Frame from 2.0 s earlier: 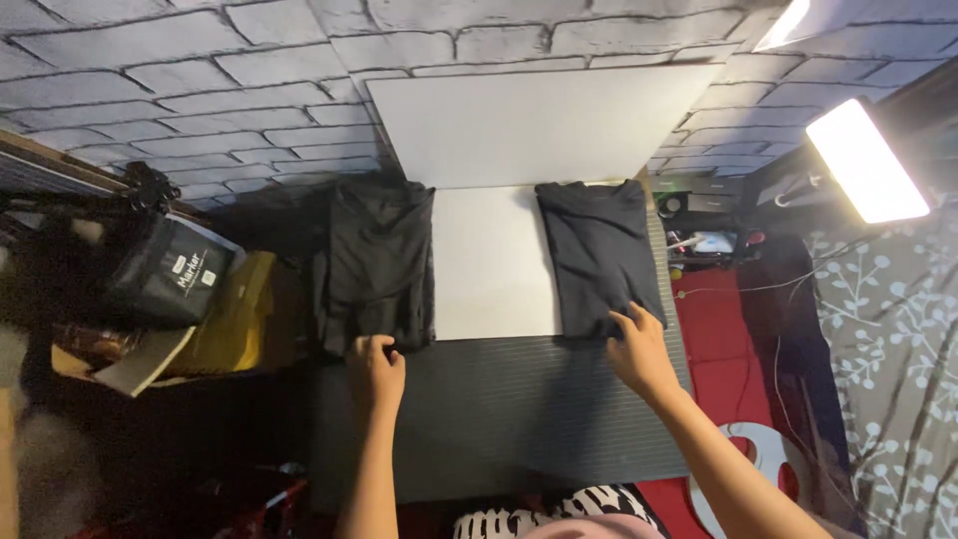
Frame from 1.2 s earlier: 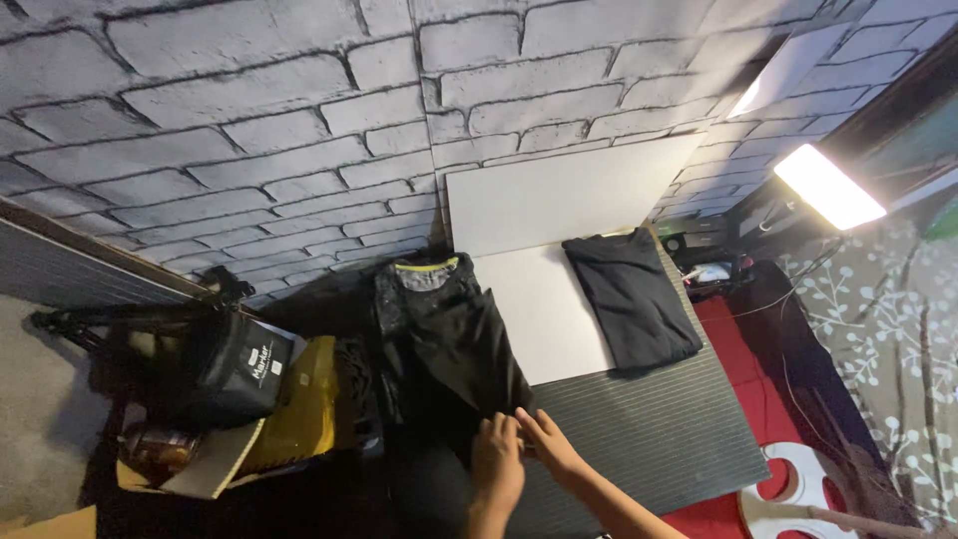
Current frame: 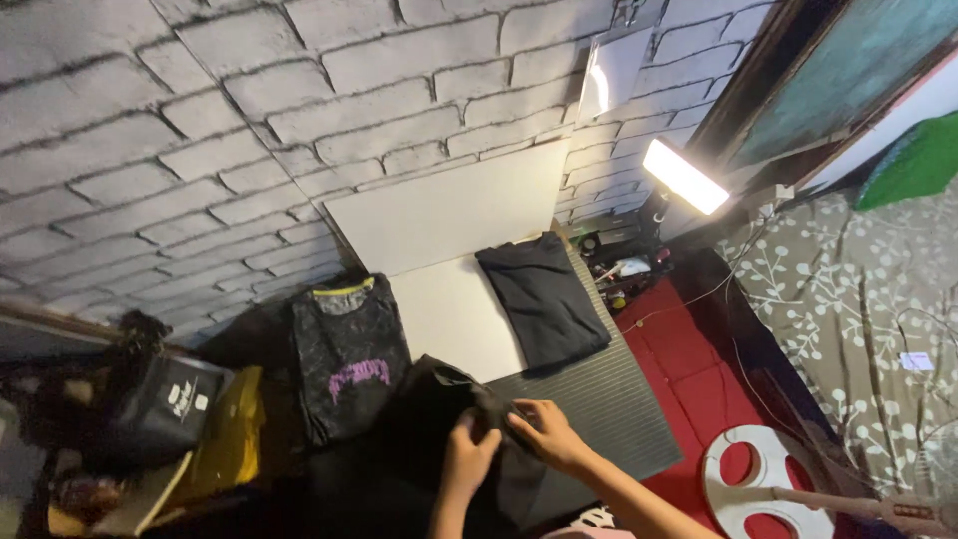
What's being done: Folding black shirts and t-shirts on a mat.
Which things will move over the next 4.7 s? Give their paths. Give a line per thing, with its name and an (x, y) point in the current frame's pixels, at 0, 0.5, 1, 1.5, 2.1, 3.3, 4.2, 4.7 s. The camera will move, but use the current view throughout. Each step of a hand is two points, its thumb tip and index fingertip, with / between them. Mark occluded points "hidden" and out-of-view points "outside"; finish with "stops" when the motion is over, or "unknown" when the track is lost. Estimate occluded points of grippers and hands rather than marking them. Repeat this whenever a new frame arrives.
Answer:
plain black silky t-shirt: (457, 434) (487, 437) (508, 437) (453, 454) (347, 424) (548, 366) (526, 338) (550, 239)
left hand: (495, 428)/(491, 411) (519, 424)/(490, 403) (515, 424)/(504, 402) (370, 432)/(367, 424) (264, 347)/(269, 323) (423, 446)/(396, 439) (404, 440)/(392, 431) (312, 357)/(287, 321)
right hand: (515, 421)/(523, 397) (553, 414)/(543, 416) (593, 391)/(609, 369) (532, 432)/(526, 412) (457, 526)/(458, 517) (665, 419)/(669, 431) (655, 308)/(646, 303) (748, 179)/(745, 188)

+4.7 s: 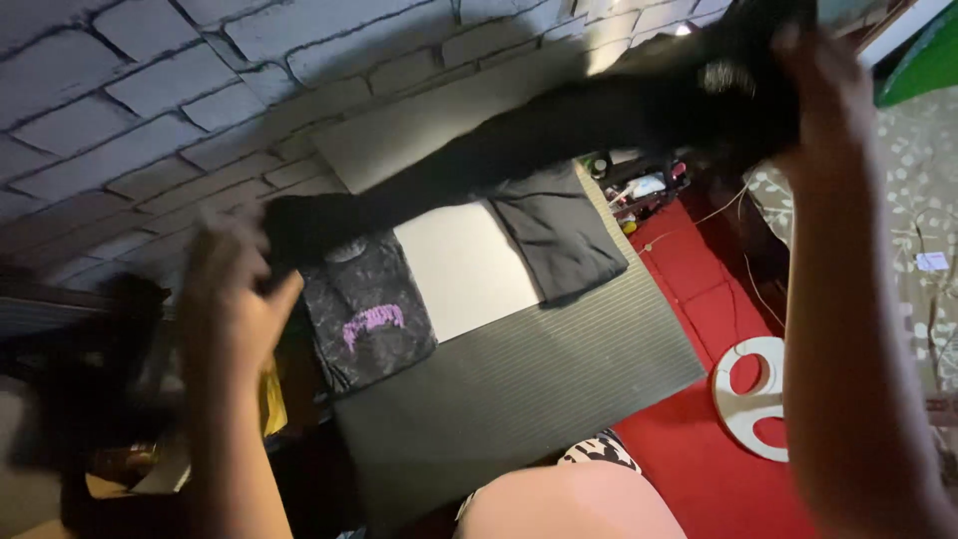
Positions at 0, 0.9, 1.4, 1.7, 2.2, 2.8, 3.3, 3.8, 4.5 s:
plain black silky t-shirt: (554, 135) (516, 312) (532, 324) (528, 324) (508, 289) (505, 296) (511, 313) (513, 308) (523, 295)
left hand: (296, 277)/(262, 237) (410, 473)/(410, 456) (428, 488)/(427, 469) (421, 480)/(419, 461) (365, 390)/(362, 387) (388, 420)/(372, 426) (378, 476)/(366, 482) (515, 347)/(510, 342) (633, 314)/(597, 306)
right hand: (792, 41)/(786, 54) (682, 369)/(684, 366) (718, 359)/(720, 374) (708, 376)/(728, 376) (676, 240)/(666, 255) (672, 301)/(676, 299) (678, 329)/(684, 322) (666, 322)/(674, 313) (671, 318)/(674, 314)

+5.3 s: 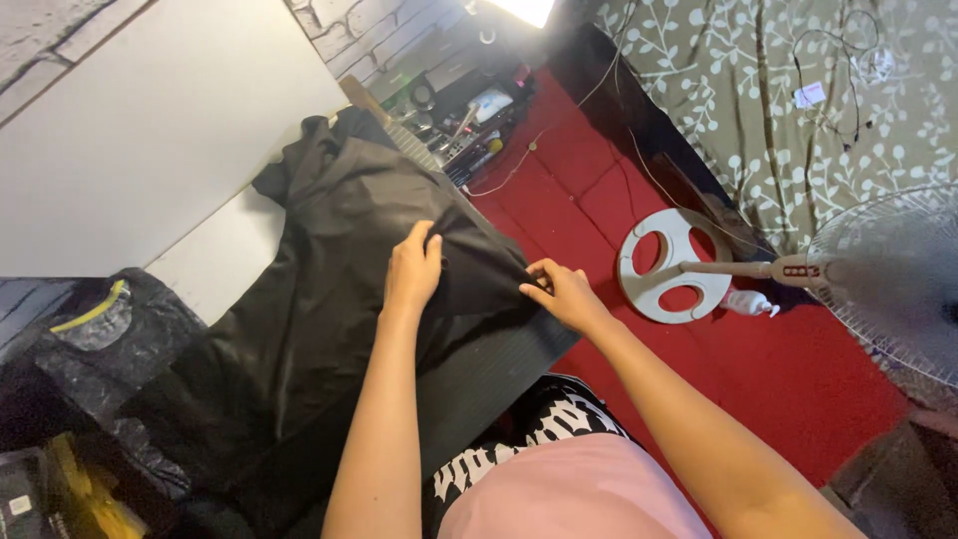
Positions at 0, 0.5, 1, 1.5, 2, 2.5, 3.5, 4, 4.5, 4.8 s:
plain black silky t-shirt: (332, 307) (329, 294) (345, 309) (309, 315) (297, 324) (312, 326) (289, 321) (333, 310) (338, 313) (337, 318)
left hand: (440, 237)/(431, 225) (404, 202)/(399, 191) (290, 381)/(281, 372) (301, 513)/(273, 497) (201, 476)/(201, 468) (228, 478)/(237, 478) (199, 482)/(194, 478) (241, 463)/(197, 463) (254, 497)/(247, 493) (242, 498)/(249, 491)
right hand: (523, 290)/(531, 275) (510, 267)/(521, 258) (522, 267)/(535, 253) (388, 356)/(361, 343) (388, 333)/(386, 319) (399, 332)/(390, 320) (349, 292)/(353, 283) (480, 259)/(501, 239) (524, 252)/(534, 243) (510, 265)/(523, 254)

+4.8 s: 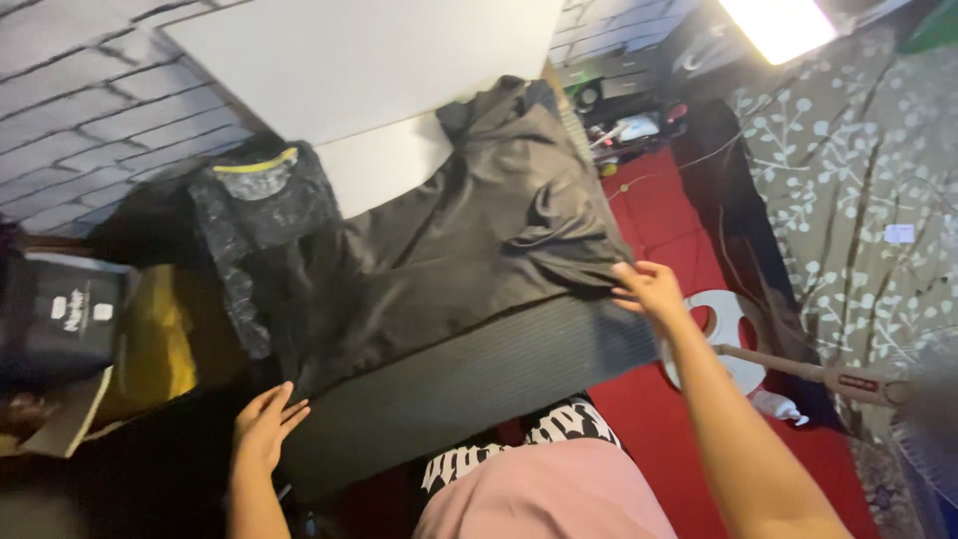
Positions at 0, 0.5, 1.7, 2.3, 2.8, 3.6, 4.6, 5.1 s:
plain black silky t-shirt: (442, 258) (451, 275) (469, 258) (481, 257) (448, 244) (444, 249) (444, 283) (452, 283)
left hand: (287, 391)/(291, 388) (283, 420)/(272, 420) (571, 210)/(564, 200) (552, 292)/(562, 280) (351, 365)/(335, 363) (320, 399)/(306, 384) (307, 419)/(302, 421) (451, 325)/(446, 319)
right hand: (620, 271)/(629, 267) (657, 299)/(660, 286) (616, 203)/(612, 193) (637, 278)/(640, 263) (582, 281)/(586, 259) (563, 281)/(575, 284) (571, 314)/(570, 327) (621, 276)/(632, 266)

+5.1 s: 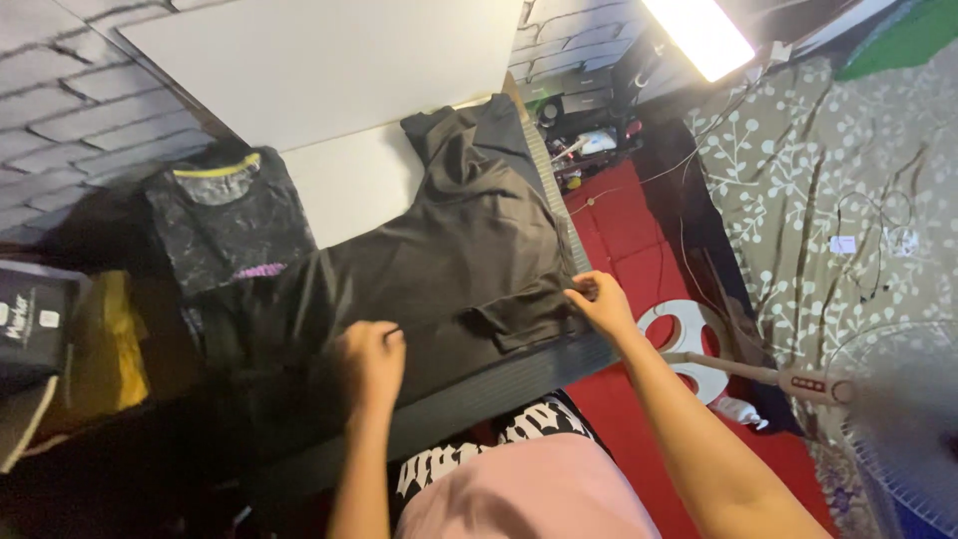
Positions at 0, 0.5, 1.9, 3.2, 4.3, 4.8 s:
plain black silky t-shirt: (404, 292) (397, 281) (381, 314) (426, 342) (418, 353) (399, 331)
left hand: (395, 334)/(391, 329) (486, 295)/(482, 290) (195, 364)/(195, 351) (492, 336)/(488, 324) (469, 308)/(458, 311) (388, 326)/(377, 312)
right hand: (570, 289)/(580, 279) (564, 275)/(571, 271) (544, 264)/(542, 261) (558, 351)/(544, 309) (547, 275)/(560, 293) (534, 286)/(561, 282)

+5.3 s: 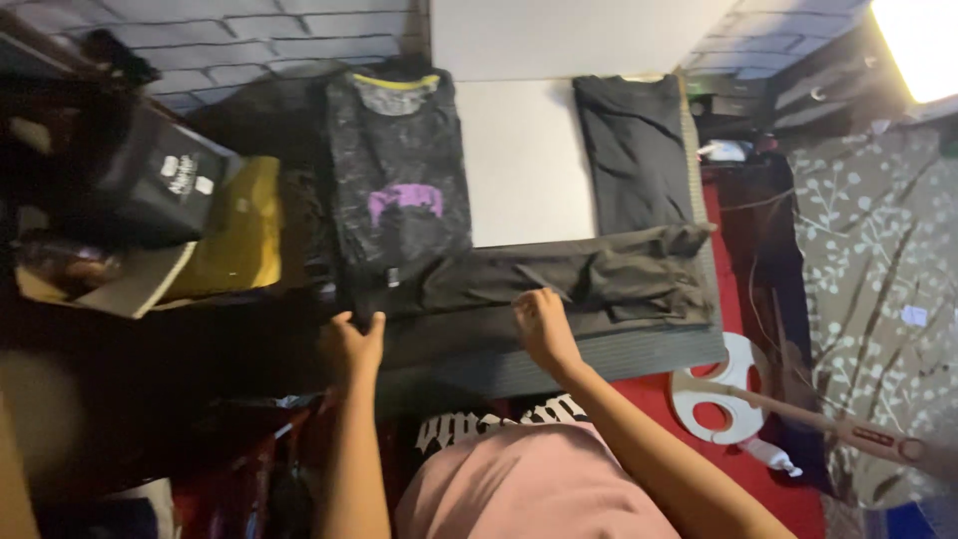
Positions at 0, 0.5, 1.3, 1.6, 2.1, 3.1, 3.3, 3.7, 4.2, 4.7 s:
plain black silky t-shirt: (524, 292) (531, 295) (580, 304) (593, 298) (618, 293) (586, 305) (556, 329) (585, 295) (626, 182) (626, 174)
left hand: (378, 316)/(345, 314) (413, 319)/(399, 292) (488, 307)/(470, 298) (544, 305)/(512, 294) (582, 300)/(563, 288) (445, 298)/(541, 295) (464, 249)/(506, 276) (552, 213)/(566, 216) (575, 151)/(552, 146) (394, 260)/(392, 260)
right hand: (520, 306)/(524, 298) (403, 317)/(418, 296) (641, 302)/(646, 290) (696, 295)/(696, 279) (689, 304)/(692, 292) (661, 313)/(636, 306) (639, 365)/(615, 359) (655, 375)/(627, 366) (659, 248)/(644, 261) (644, 263)/(634, 269)

